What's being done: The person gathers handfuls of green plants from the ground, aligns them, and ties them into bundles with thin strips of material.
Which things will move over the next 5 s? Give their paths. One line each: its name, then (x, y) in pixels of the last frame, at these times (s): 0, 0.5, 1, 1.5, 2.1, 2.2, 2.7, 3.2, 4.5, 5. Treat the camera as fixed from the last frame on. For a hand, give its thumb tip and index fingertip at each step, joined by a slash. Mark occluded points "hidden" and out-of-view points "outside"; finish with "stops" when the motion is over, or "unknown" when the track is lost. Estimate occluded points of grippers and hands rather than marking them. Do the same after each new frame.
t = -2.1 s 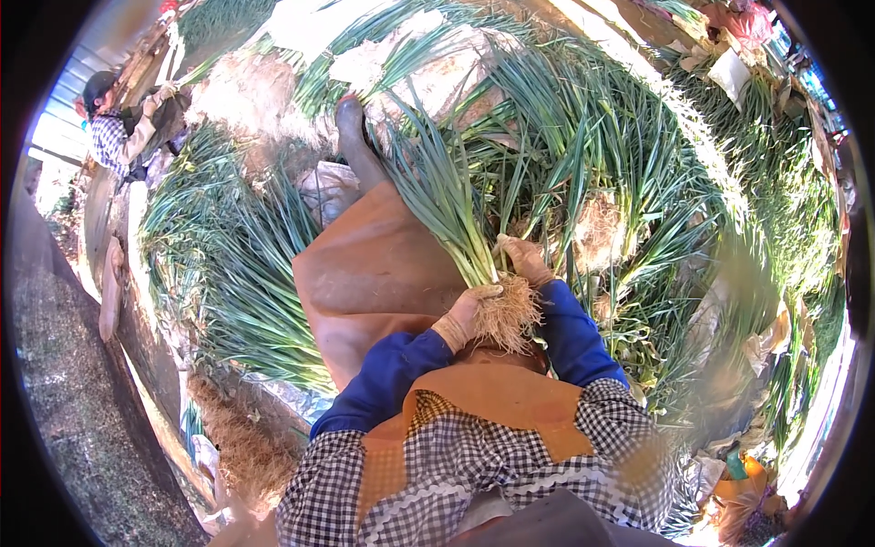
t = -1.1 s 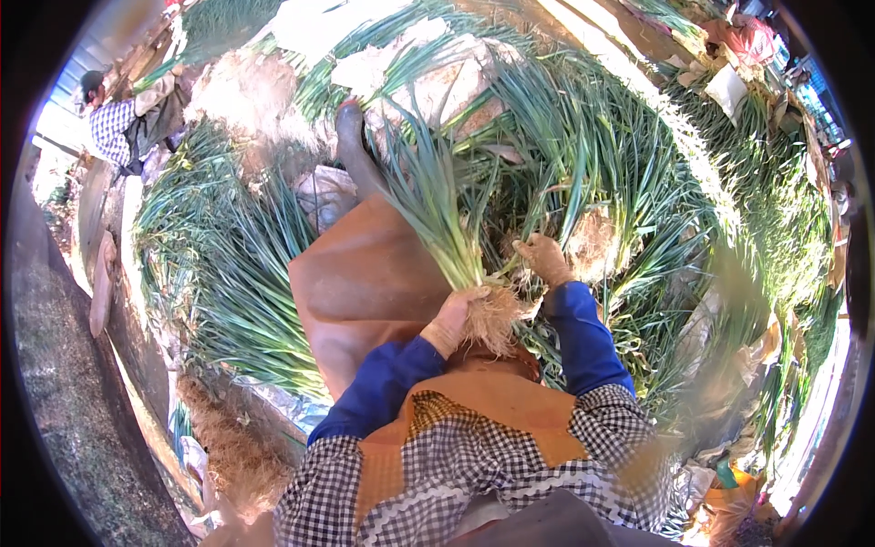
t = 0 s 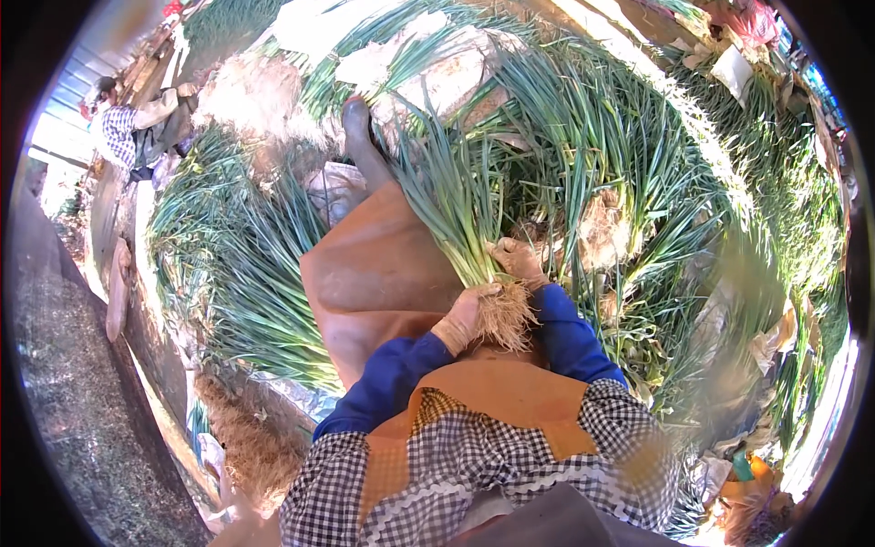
thick handful of green stalks with roots: (468, 249) (474, 255) (476, 258) (445, 253) (460, 259) (457, 257) (456, 256) (459, 258) (486, 256) (477, 251)
left hand: (496, 288)/(508, 287) (497, 288)/(510, 288) (488, 295)/(502, 288) (436, 275)/(449, 271) (475, 293)/(495, 283) (472, 294)/(494, 284) (473, 290)/(490, 274) (475, 290)/(489, 272) (509, 294)/(520, 297) (485, 286)/(499, 282)
right hand: (487, 246)/(494, 256) (531, 288)/(528, 285) (537, 290)/(533, 283) (571, 301)/(570, 290) (501, 290)/(499, 289) (506, 295)/(504, 307) (501, 277)/(511, 265) (535, 295)/(534, 305) (520, 245)/(529, 252) (593, 385)/(594, 383)

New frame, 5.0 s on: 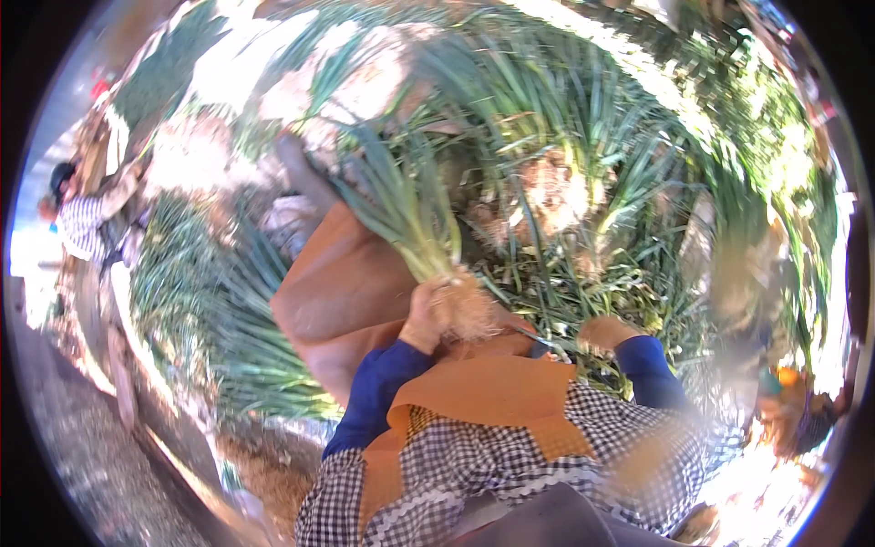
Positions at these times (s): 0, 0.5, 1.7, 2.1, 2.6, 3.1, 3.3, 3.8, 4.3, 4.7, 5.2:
thick handful of green stalks with roots: (427, 249) (409, 244) (440, 249) (429, 247) (417, 244) (424, 242) (422, 243) (430, 247) (438, 245) (446, 243) (411, 255)
pair of green stalks: hidden (631, 204) (510, 193) (496, 198) (490, 183) (490, 192) (490, 195) (491, 193) (498, 196) (474, 196) hidden
left hand: (445, 281)/(458, 273) (422, 275)/(438, 264) (462, 270)/(480, 270) (446, 265)/(467, 262) (436, 265)/(459, 257) (440, 257)/(467, 250) (438, 261)/(463, 254) (446, 267)/(468, 265) (462, 270)/(478, 269) (476, 266)/(490, 264) (432, 281)/(447, 274)
right hand: (589, 344)/(590, 342) (603, 229)/(606, 233) (497, 259)/(510, 258) (534, 276)/(523, 272) (495, 206)/(483, 183) (525, 300)/(525, 297) (500, 247)/(491, 224) (481, 261)/(481, 262) (483, 240)/(481, 235) (484, 244)/(495, 245) (489, 224)/(494, 229)

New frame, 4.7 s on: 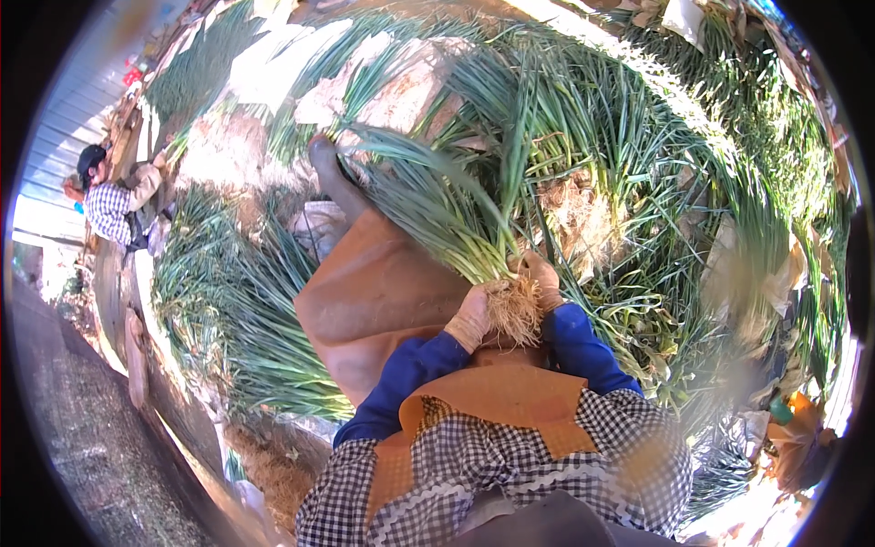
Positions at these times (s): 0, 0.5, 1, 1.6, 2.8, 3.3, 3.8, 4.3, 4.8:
thick handful of green stalks with roots: (474, 256) (441, 264) (422, 232) (416, 250) (193, 347) (189, 376) (340, 363) hidden hidden
large bundle of trimmed green stalks: (271, 342) (271, 342) (271, 342) (271, 342) (271, 342) (271, 342) (271, 342) (314, 346) (333, 348)
worn white and blue woven sack: (319, 227) (319, 227) (319, 227) (319, 227) (319, 227) (319, 227) (319, 227) (319, 227) (349, 234)
left hand: (502, 281)/(516, 280) (458, 291)/(473, 286) (445, 270)/(436, 248) (417, 280)/(432, 269) (222, 376)/(233, 347) (218, 397)/(216, 384) (369, 359)/(375, 356) (336, 373)/(322, 381) (374, 363)/(355, 364)
right hand: (512, 260)/(522, 262) (518, 241)/(522, 246) (539, 311)/(529, 324) (454, 290)/(457, 281) (534, 233)/(539, 232) (296, 368)/(270, 362) (625, 130)/(620, 111) (347, 220)/(348, 224) (359, 224)/(358, 205)

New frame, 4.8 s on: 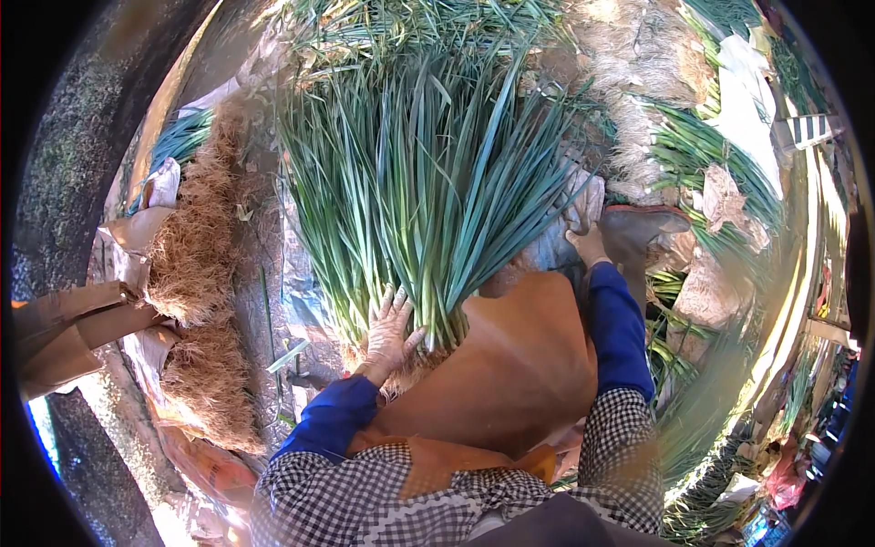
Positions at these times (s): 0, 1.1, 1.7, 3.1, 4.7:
large bundle of trimmed green stalks: (410, 232) (409, 231) (408, 202) (404, 189) (227, 515)
worn white and blue woven sack: (561, 226) (547, 234) (443, 214) (406, 241) (216, 524)
left hand: (424, 333)/(409, 300) (313, 286)/(297, 290) (387, 267)/(388, 250) (420, 254)/(407, 248) (219, 543)/(213, 537)
right hand: (572, 232)/(592, 223) (536, 275)/(535, 267) (387, 281)/(397, 256) (412, 326)/(408, 317) (206, 274)/(200, 242)

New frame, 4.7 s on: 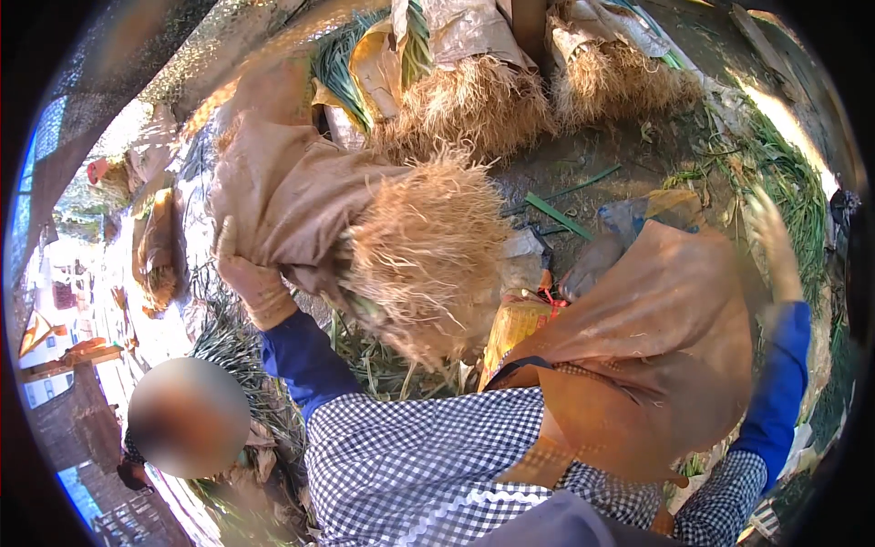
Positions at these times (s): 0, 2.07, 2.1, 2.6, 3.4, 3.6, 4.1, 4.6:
large bundle of trimmed green stalks: (349, 219) (492, 76) (507, 76) hidden hidden hidden hidden hidden
worn white and blue woven sack: (294, 198) (450, 2) (469, 7) hidden hidden hidden hidden hidden
dirty beige woven sack: (690, 500) (690, 500) (690, 500) (690, 500) (683, 513) (683, 505) outside outside
left hand: (242, 215)/(243, 197) outside outside (779, 342)/(783, 341) (712, 322)/(707, 318) (701, 331)/(696, 325) (720, 444)/(736, 439) outside
right hand: (766, 231)/(763, 205) (670, 436)/(679, 436) (654, 440)/(661, 439) (549, 448)/(552, 451) (679, 473)/(681, 494) (664, 486)/(667, 496) outside unknown

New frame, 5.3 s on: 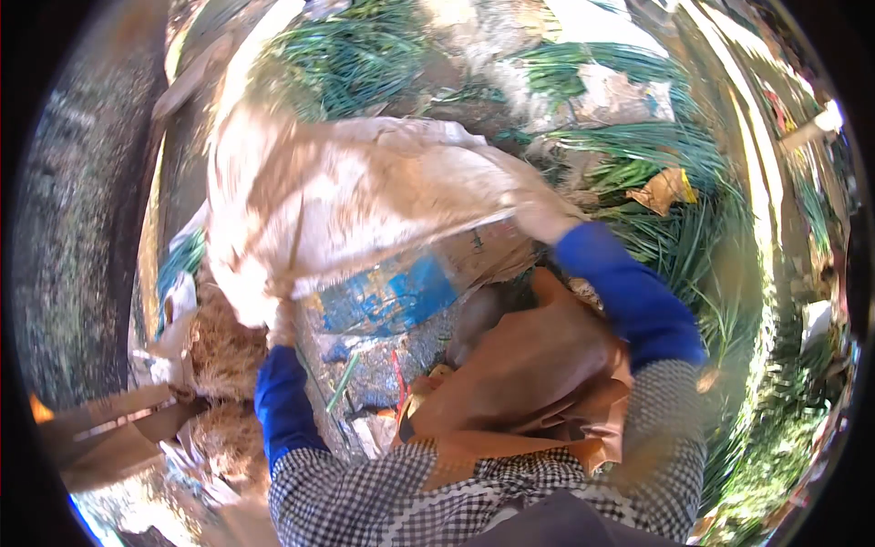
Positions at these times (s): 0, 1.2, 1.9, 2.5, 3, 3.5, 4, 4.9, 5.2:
dirty beige woven sack: (369, 198) (539, 233) stops
single yellowish green stalk: hidden (727, 323) (753, 348) stops
small handful of green stalks: hidden hidden (666, 348) (656, 357) stops
left hand: (286, 274)/(283, 265) (459, 211)/(465, 200) (637, 383)/(636, 382) (626, 394)/(630, 382) (626, 384)/(627, 382) (625, 376)/(626, 383) (633, 373)/(631, 373) (619, 374)/(621, 362) (625, 377)/(626, 364)
right hand: (531, 206)/(526, 205) (698, 372)/(710, 381) (640, 395)/(639, 386) (650, 380)/(639, 386) (651, 386)/(646, 381) (662, 365)/(642, 356) (625, 441)/(626, 441) (629, 384)/(629, 379) (610, 458)/(610, 459)

